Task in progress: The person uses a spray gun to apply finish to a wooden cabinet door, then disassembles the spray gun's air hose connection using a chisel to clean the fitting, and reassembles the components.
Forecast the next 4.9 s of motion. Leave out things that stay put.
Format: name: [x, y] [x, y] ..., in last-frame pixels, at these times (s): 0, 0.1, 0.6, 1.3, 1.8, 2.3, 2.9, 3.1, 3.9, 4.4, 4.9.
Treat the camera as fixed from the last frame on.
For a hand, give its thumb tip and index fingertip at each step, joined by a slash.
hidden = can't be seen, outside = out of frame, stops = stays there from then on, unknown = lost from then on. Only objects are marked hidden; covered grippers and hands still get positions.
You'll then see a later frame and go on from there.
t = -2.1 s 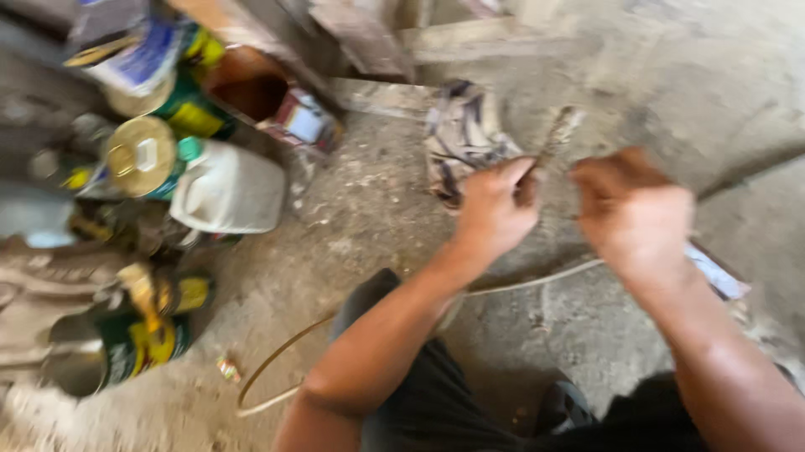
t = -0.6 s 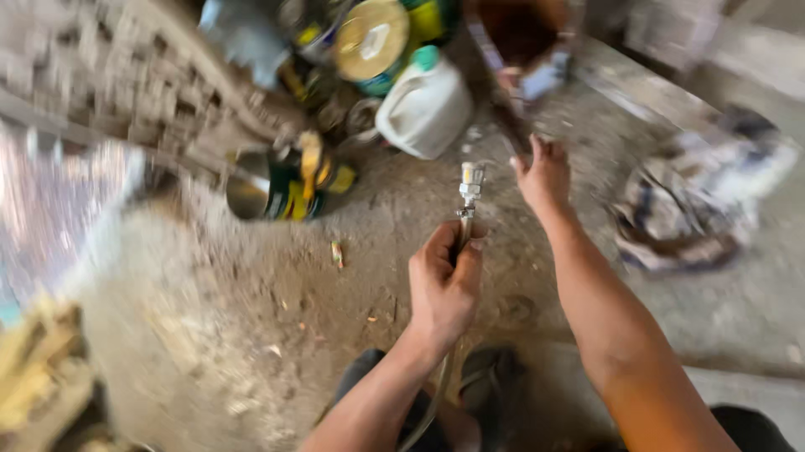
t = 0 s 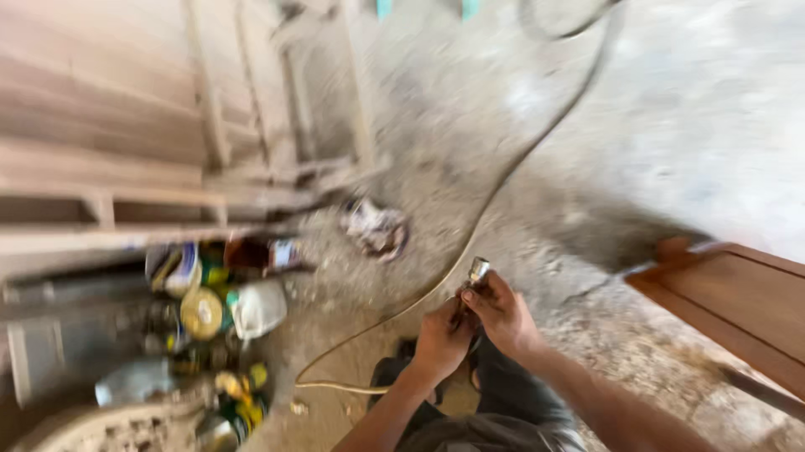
long yellowish air hose with metal coupler: [421, 299] [465, 280] [673, 268] outside outside outside outside outside outside outside outside
left hand: [470, 313]/[465, 317] [501, 314]/[489, 318] [467, 164]/[468, 161] outside outside outside outside outside outside outside outside
right hand: [473, 295]/[473, 289] [538, 282]/[531, 277] outside outside outside outside outside outside outside outside outside

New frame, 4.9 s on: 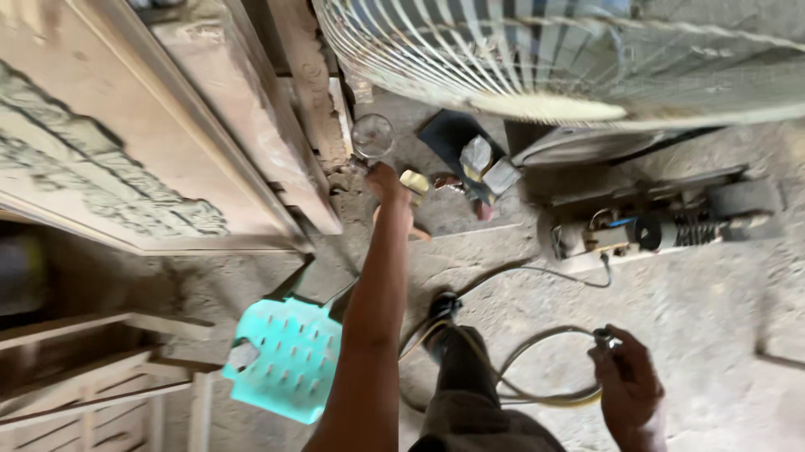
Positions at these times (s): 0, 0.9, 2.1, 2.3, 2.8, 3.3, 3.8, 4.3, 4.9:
long yellowish air hose with metal coupler: [541, 399] outside outside outside outside outside outside outside outside
metal spray gun with paint cup: [371, 157] outside outside outside outside outside outside outside outside
left hand: [387, 154]/[391, 159] outside outside outside outside outside outside outside outside
right hand: [601, 356]/[615, 329] outside outside outside outside outside outside outside outside

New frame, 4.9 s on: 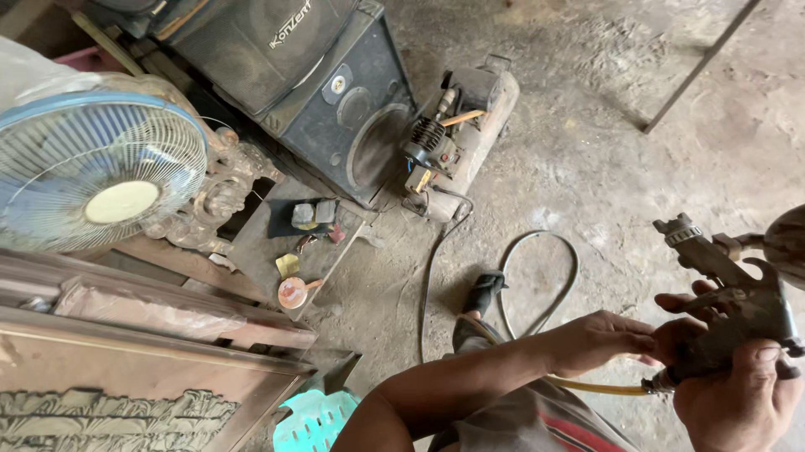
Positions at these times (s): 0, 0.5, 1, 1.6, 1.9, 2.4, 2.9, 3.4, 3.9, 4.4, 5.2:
long yellowish air hose with metal coupler: [597, 388] [510, 184] [522, 217] [590, 394] outside outside outside outside outside outside outside
metal spray gun with paint cup: [742, 282] [584, 114] [642, 192] [760, 445] outside outside outside outside outside outside hidden
left hand: [654, 346]/[666, 354] [528, 197]/[522, 179] [444, 188]/[444, 176] [596, 377]/[605, 381] outside outside outside outside outside outside outside
right hand: [773, 341]/[718, 301] [588, 128]/[581, 136] [638, 195]/[634, 210] outside/[699, 415] outside outside outside outside outside outside unknown

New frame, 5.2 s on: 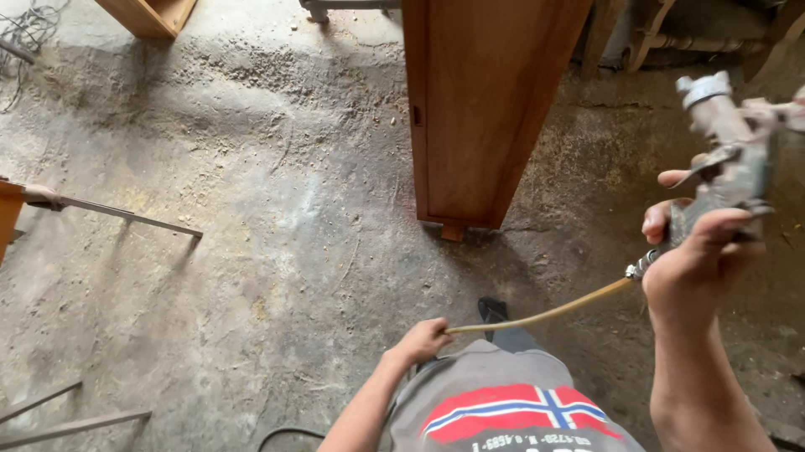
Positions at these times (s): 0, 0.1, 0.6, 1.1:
long yellowish air hose with metal coupler: [547, 314] [551, 311] [551, 297] [484, 313]
metal spray gun with paint cup: [742, 157] [709, 139] [628, 149] [547, 215]
left hand: [454, 340]/[449, 337] [443, 337]/[439, 335] [451, 301]/[451, 293] [437, 312]/[437, 308]
right hand: [722, 210]/[689, 183] [706, 178]/[676, 171] [624, 178]/[621, 185] [538, 235]/[550, 232]

